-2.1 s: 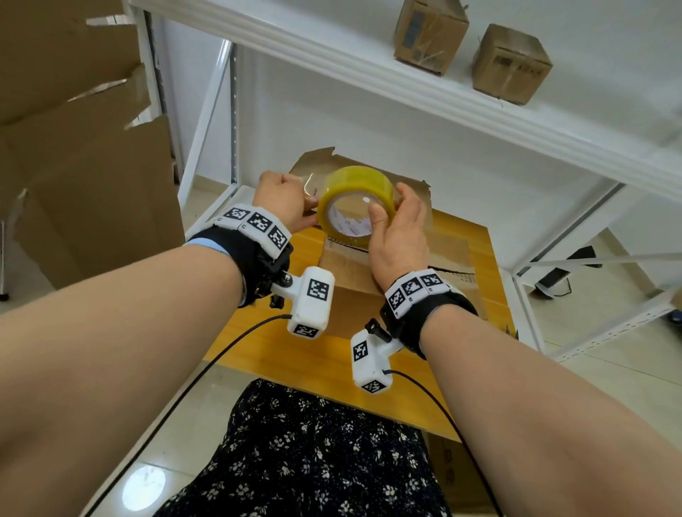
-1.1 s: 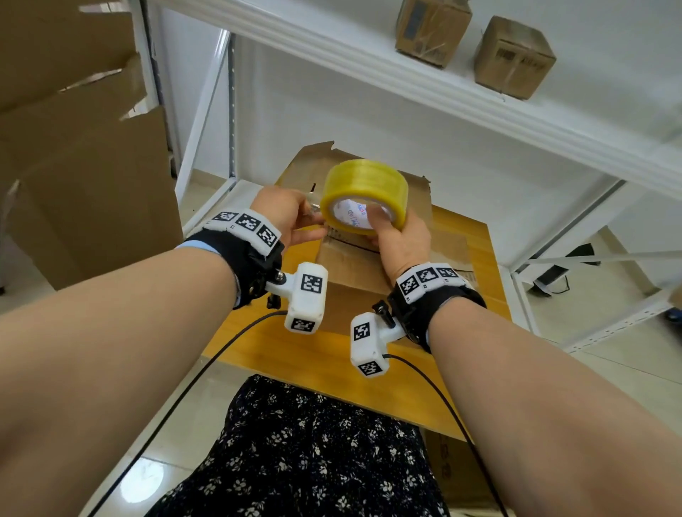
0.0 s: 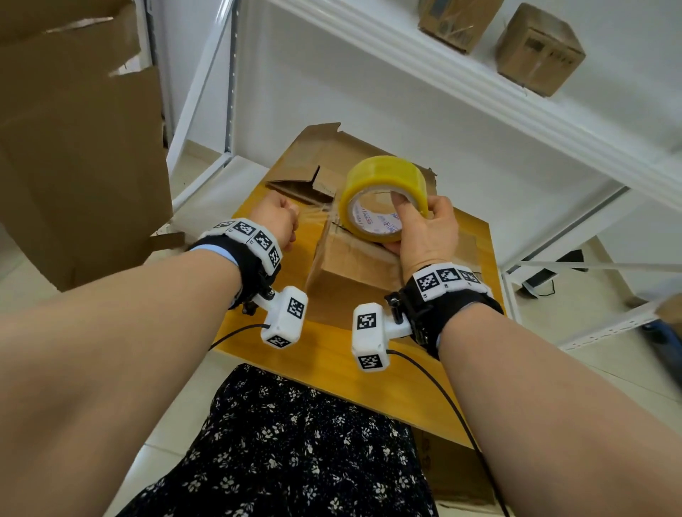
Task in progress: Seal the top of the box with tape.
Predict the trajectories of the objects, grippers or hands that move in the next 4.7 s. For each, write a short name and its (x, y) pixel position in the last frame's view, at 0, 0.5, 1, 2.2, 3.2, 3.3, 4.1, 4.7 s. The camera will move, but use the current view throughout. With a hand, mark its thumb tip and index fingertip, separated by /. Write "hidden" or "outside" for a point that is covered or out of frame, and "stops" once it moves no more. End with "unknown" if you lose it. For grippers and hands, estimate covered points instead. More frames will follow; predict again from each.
yellowish packing tape roll: (383, 198) (380, 201) (396, 199) (390, 203) stops
left hand: (286, 217)/(293, 215) (306, 226)/(306, 233) (311, 250)/(307, 251) (306, 222)/(304, 230) (300, 251)/(313, 245) (310, 251)/(320, 248) (323, 236)/(331, 241) (369, 269)/(370, 212)
right hand: (393, 188)/(409, 204) (391, 190)/(406, 203) (409, 191)/(415, 204) (406, 192)/(411, 206) (393, 193)/(415, 202) (395, 192)/(415, 202) (404, 194)/(417, 207) (403, 193)/(415, 206)

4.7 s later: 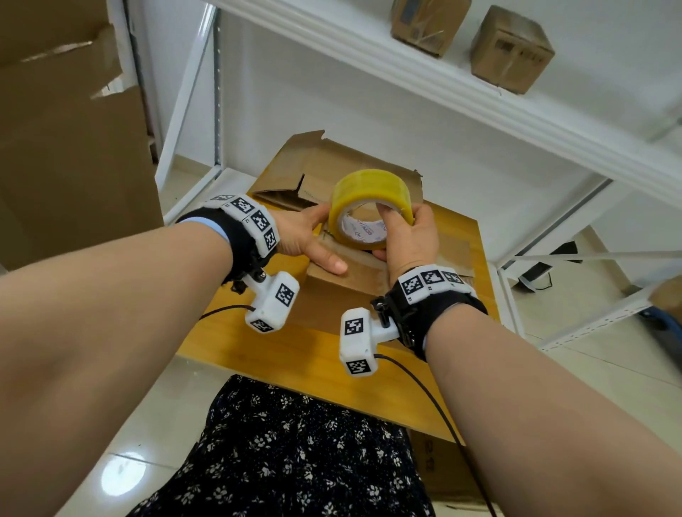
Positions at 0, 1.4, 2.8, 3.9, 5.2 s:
yellowish packing tape roll: (370, 209) (401, 223) (429, 233) (427, 232) (403, 223)
medium closed brown cardboard box: (368, 279) (391, 285) (396, 285) (397, 287) (375, 282)
left hand: (350, 273)/(352, 217) (364, 276)/(356, 221) (356, 270)/(351, 218) (358, 263)/(345, 237) (350, 302)/(343, 212)
right hand: (382, 197)/(395, 208) (414, 236)/(413, 215) (454, 241)/(454, 216) (454, 242)/(452, 216) (408, 243)/(426, 228)

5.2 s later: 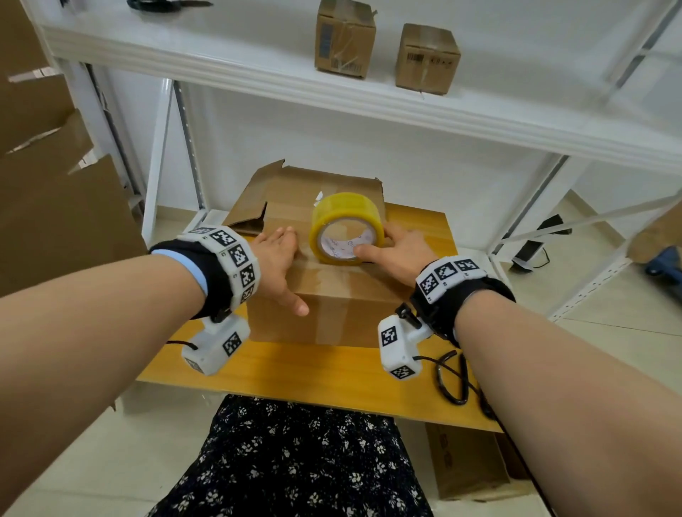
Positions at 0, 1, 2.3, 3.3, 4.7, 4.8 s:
yellowish packing tape roll: (347, 228) (365, 231) (378, 234) (389, 236) (381, 236) (382, 235)
left hand: (309, 307)/(294, 229) (322, 310)/(306, 235) (352, 313)/(331, 231) (356, 309)/(334, 232) (387, 315)/(359, 246) (382, 316)/(358, 245)
right hand: (352, 245)/(373, 229) (383, 236)/(393, 231) (392, 244)/(398, 253) (408, 242)/(406, 243) (377, 247)/(393, 241) (378, 246)/(392, 241)

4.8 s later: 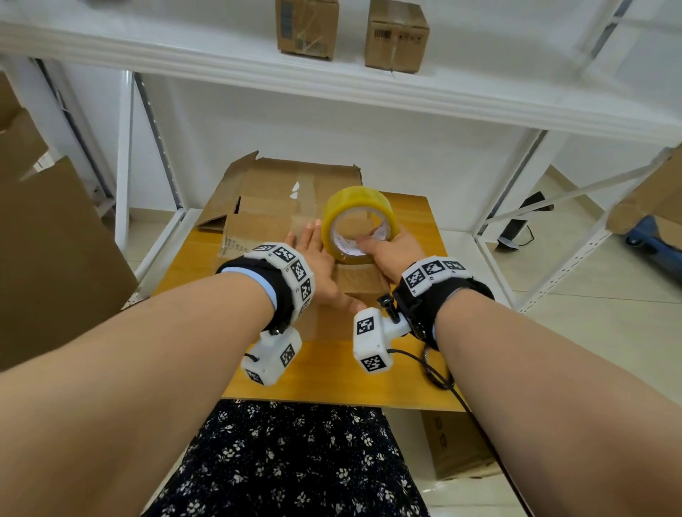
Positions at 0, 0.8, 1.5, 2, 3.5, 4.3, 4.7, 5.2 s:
yellowish packing tape roll: (358, 224) (349, 225) (347, 225) (350, 222) (402, 241) (401, 284) stops
medium closed brown cardboard box: (304, 279) (291, 279) (288, 280) (292, 275) (294, 278) (297, 277) (300, 279) (293, 270)
left hand: (362, 307)/(335, 235) (284, 251)/(217, 197) (283, 240)/(263, 186) (343, 300)/(319, 221) (348, 294)/(314, 221) (348, 296)/(326, 228) (364, 297)/(354, 240) (400, 272)/(370, 243)
right hand: (354, 235)/(370, 229) (347, 238)/(362, 231) (346, 237)/(364, 230) (343, 235)/(367, 229) (414, 250)/(416, 242) (411, 287)/(420, 282) (402, 288)/(410, 277) (404, 291)/(408, 280)

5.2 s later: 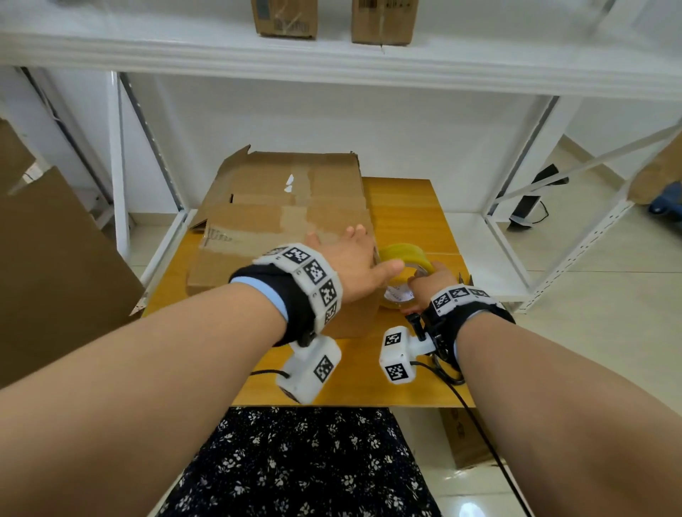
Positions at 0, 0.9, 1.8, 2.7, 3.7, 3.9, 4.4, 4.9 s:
yellowish packing tape roll: (405, 275) (400, 273) (390, 274) (421, 143) (262, 135) (261, 136) (269, 137) (272, 138)
medium closed brown cardboard box: (286, 269) (287, 277) (286, 275) (316, 232) (253, 272) stops
left hand: (400, 264)/(367, 234) (297, 250)/(228, 214) (299, 228)/(231, 190) (270, 209)/(227, 220) (242, 213)/(206, 151) (244, 220)/(206, 153) (234, 203)/(201, 150) (257, 204)/(228, 164)
right hand: (408, 282)/(412, 270) (414, 281)/(418, 277) (399, 279)/(412, 275) (438, 146)/(445, 147) (288, 130)/(299, 114) (290, 129)/(297, 110) (280, 157)/(297, 162) (300, 145)/(316, 147)

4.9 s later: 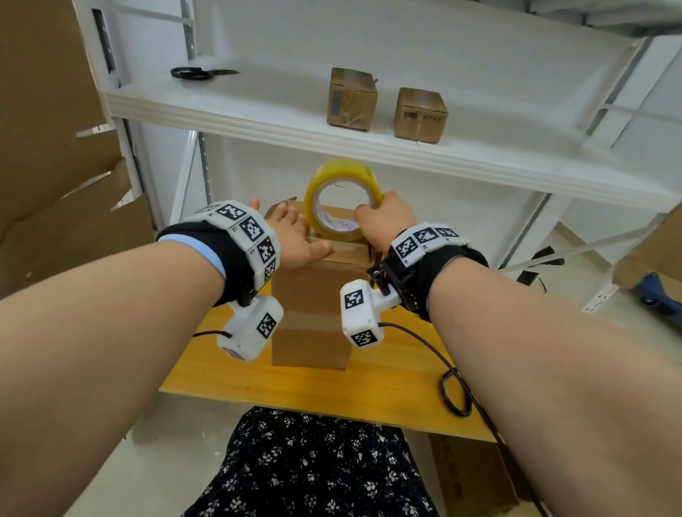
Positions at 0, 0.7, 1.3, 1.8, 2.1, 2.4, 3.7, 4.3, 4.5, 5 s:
yellowish packing tape roll: (343, 199) (358, 202) (363, 204) (373, 206) (374, 202) (368, 206) (374, 202) (370, 196) stops
medium closed brown cardboard box: (315, 294) (319, 299) (320, 299) (320, 301) (324, 300) (321, 302) (327, 302) (325, 293) stops
left hand: (329, 243)/(307, 213) (363, 258)/(329, 225) (360, 264)/(330, 222) (361, 266)/(334, 225) (377, 269)/(353, 219) (371, 282)/(349, 224) (375, 274)/(339, 226) (320, 224)/(297, 211) (314, 228)/(292, 219) (323, 227)/(302, 217)
right hand: (363, 207)/(372, 209) (359, 210)/(365, 218) (357, 209)/(369, 224) (388, 216)/(386, 226) (370, 215)/(385, 218) (362, 225)/(376, 227) (364, 217)/(367, 243) (365, 235)/(366, 256) (361, 231)/(371, 260) (378, 223)/(379, 258)

